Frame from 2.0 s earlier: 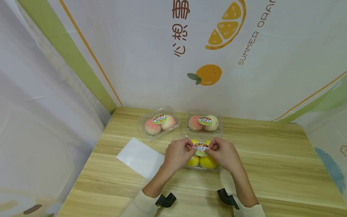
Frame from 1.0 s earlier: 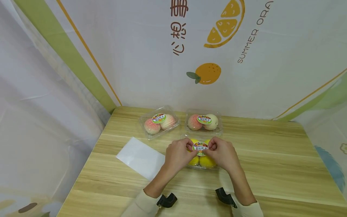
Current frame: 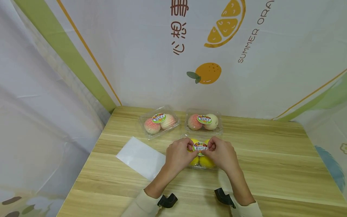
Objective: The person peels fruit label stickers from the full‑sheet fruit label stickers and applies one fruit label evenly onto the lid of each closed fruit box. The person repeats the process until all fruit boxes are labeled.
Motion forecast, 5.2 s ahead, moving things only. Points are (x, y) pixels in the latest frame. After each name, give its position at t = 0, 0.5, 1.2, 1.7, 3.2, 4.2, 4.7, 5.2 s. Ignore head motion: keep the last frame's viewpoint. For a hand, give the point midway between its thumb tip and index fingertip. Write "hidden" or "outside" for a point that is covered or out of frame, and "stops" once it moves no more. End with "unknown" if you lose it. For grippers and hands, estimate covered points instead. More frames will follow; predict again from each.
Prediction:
left hand: (193, 150) (193, 150) (192, 150) (192, 149) (179, 141) (175, 144) stops
right hand: (203, 150) (203, 151) (205, 150) (205, 150) (214, 146) (220, 148) stops

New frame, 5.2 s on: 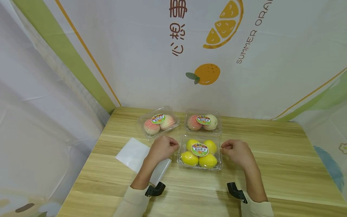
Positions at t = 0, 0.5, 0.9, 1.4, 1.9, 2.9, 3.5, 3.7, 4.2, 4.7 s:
oval fruit label sticker: (200, 149) (200, 149) (200, 149) (200, 149) (200, 150) (205, 151) (212, 151) (214, 152) (219, 152) (225, 153)
clear plastic box of lemons: (200, 154) (200, 154) (200, 154) (200, 154) (200, 154) (205, 155) (212, 155) (214, 155) (220, 155) (225, 157)
left hand: (175, 147) (176, 147) (175, 147) (175, 151) (174, 155) (180, 157) (188, 158) (189, 160) (196, 163) (203, 167)
right hand: (219, 150) (219, 150) (219, 150) (219, 154) (219, 156) (225, 156) (232, 155) (234, 155) (240, 154) (245, 154)

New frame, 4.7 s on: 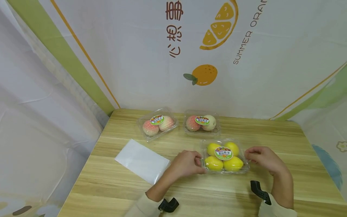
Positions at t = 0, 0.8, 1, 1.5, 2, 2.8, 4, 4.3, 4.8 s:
oval fruit label sticker: (223, 153) (234, 154) (237, 154) (241, 152) (243, 150) (245, 145) (246, 138) (247, 137) (248, 136)
clear plastic box of lemons: (224, 157) (234, 158) (236, 157) (241, 155) (242, 154) (244, 149) (245, 143) (246, 142) (247, 140)
left hand: (202, 167) (212, 170) (214, 169) (218, 167) (221, 159) (222, 153) (225, 144) (225, 143) (227, 140)
right hand: (244, 154) (254, 155) (257, 155) (263, 154) (265, 155) (267, 153) (266, 150) stops

